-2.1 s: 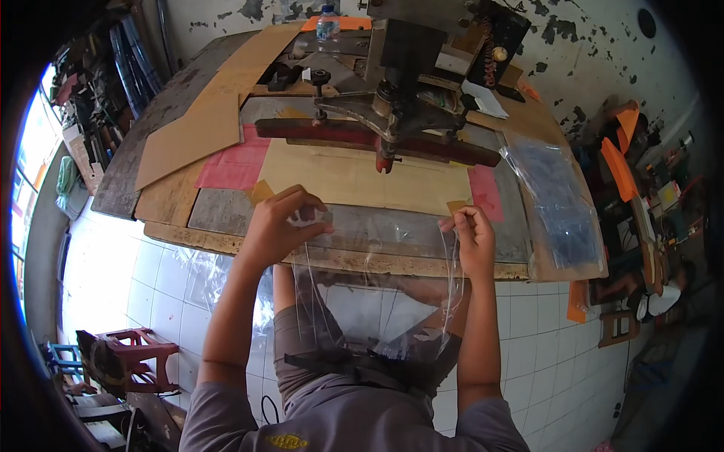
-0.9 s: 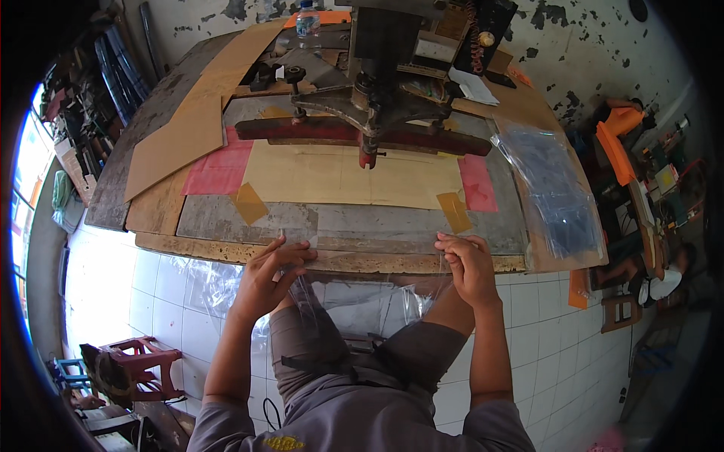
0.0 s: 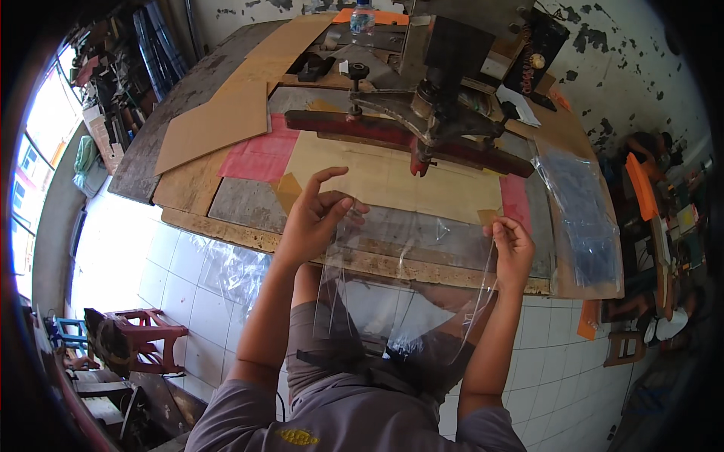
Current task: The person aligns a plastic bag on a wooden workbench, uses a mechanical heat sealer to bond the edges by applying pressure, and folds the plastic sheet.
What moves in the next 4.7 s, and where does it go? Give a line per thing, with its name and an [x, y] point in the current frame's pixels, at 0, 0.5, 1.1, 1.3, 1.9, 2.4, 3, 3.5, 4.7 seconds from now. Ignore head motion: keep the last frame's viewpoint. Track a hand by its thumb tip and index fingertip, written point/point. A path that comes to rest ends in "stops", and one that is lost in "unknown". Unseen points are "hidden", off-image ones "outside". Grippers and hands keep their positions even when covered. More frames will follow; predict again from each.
left hand: [347, 201]/[349, 177] [351, 209]/[349, 190] [343, 204]/[342, 180] [347, 203]/[347, 180] [345, 200]/[352, 197] [340, 196]/[348, 184] [339, 194]/[351, 186] [331, 190]/[342, 183] [331, 188]/[341, 181]
right hand: [496, 223]/[494, 218] [499, 225]/[500, 215] [489, 229]/[485, 217] [494, 232]/[498, 219] [498, 234]/[493, 221] [485, 241]/[485, 233] [486, 236]/[494, 225] [480, 247]/[487, 224] [493, 284]/[487, 270]

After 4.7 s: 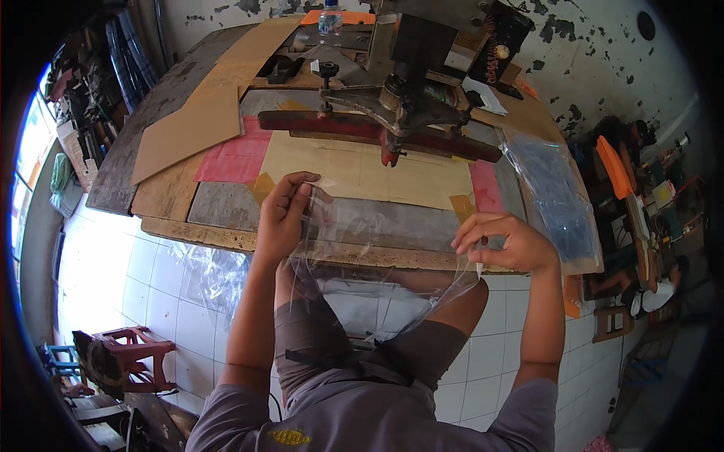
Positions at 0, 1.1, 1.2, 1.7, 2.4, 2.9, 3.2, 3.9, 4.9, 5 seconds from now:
left hand: [305, 184]/[314, 178] [305, 185]/[315, 178] [305, 184]/[315, 177] [304, 185]/[314, 177] [304, 185]/[312, 178] [310, 187]/[319, 180] [313, 190]/[323, 183] [308, 187]/[320, 182] [305, 221]/[311, 214] [301, 226]/[306, 220]
right hand: [470, 264]/[463, 251] [470, 233]/[474, 230] [471, 233]/[474, 231] [474, 228]/[475, 228] [478, 221]/[479, 205] [475, 222]/[475, 221] [472, 217]/[472, 220] [473, 217]/[472, 218] [471, 248]/[472, 247] [471, 253]/[471, 251]

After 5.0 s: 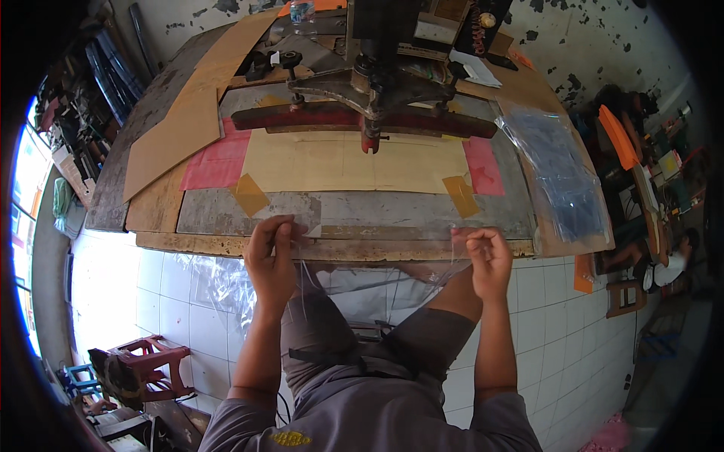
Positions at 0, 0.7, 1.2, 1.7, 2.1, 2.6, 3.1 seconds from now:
clear plastic bag: [376, 277] [369, 274] [381, 274] [377, 262] [379, 229] [375, 224] [378, 217]
left hand: [284, 226]/[289, 219] [274, 252]/[272, 244] [273, 202]/[281, 194] [288, 177]/[283, 172] [297, 156]/[300, 152] [297, 169]/[300, 160] [295, 166]/[301, 154]
right hand: [469, 240]/[470, 237] [449, 245]/[453, 248] [488, 200]/[488, 199] [457, 173]/[458, 174] [434, 157]/[441, 154] [443, 168]/[439, 161] [446, 166]/[438, 155]

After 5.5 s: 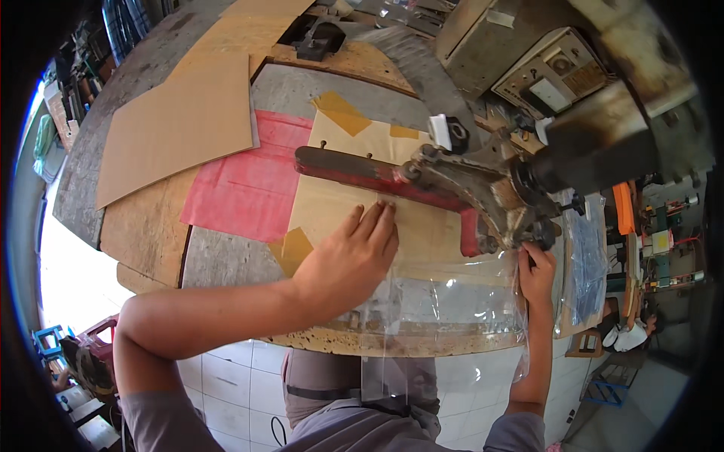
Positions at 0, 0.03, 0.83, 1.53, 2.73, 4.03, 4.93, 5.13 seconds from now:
left hand: [375, 257]/[386, 222] [376, 259]/[388, 224] [376, 261]/[383, 229] [379, 263]/[384, 228] [366, 260]/[378, 222] [365, 252]/[368, 232] [329, 306]/[305, 310] [325, 306]/[303, 308]
right hand: [521, 250]/[520, 241] [523, 252]/[522, 244] [526, 262]/[529, 245] [525, 260]/[529, 245] [522, 256]/[522, 246] [512, 252]/[509, 243] [520, 332]/[521, 310] [520, 333]/[522, 311]

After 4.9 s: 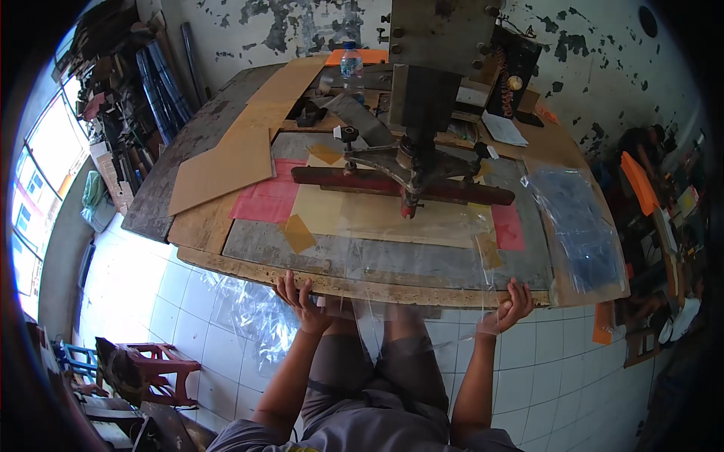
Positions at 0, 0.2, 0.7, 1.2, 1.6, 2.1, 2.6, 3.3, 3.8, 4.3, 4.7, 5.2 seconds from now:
right hand: [510, 303]/[509, 284] [510, 304]/[510, 285] [511, 306]/[514, 285] [511, 305]/[514, 285] [511, 306]/[514, 286] [511, 307]/[514, 286] [511, 306]/[514, 286] [534, 290]/[532, 276] [461, 229]/[454, 216] [464, 234]/[459, 223] stops

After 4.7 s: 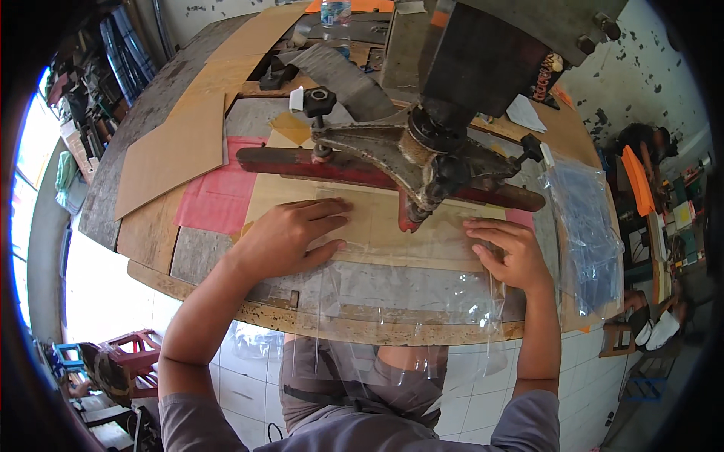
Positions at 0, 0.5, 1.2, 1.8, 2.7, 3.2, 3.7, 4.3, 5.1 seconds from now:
clear plastic bag: [409, 294] [408, 296] [407, 294] [408, 294] [409, 291] [411, 278] [409, 277] [397, 297] [394, 307]
left hand: [337, 245]/[345, 221] [338, 244]/[345, 223] [328, 264]/[303, 260] [329, 267]/[303, 262] [338, 254]/[319, 246] [341, 234]/[335, 221] [340, 228]/[329, 220] [321, 266]/[296, 210] [304, 278]/[294, 237]
right hand: [476, 248]/[472, 234] [477, 249]/[474, 235] [486, 287]/[494, 271] [484, 290]/[493, 273] [479, 261]/[491, 258] [493, 215]/[507, 229] [488, 216]/[499, 217] [507, 283]/[509, 269] [515, 283]/[517, 270]

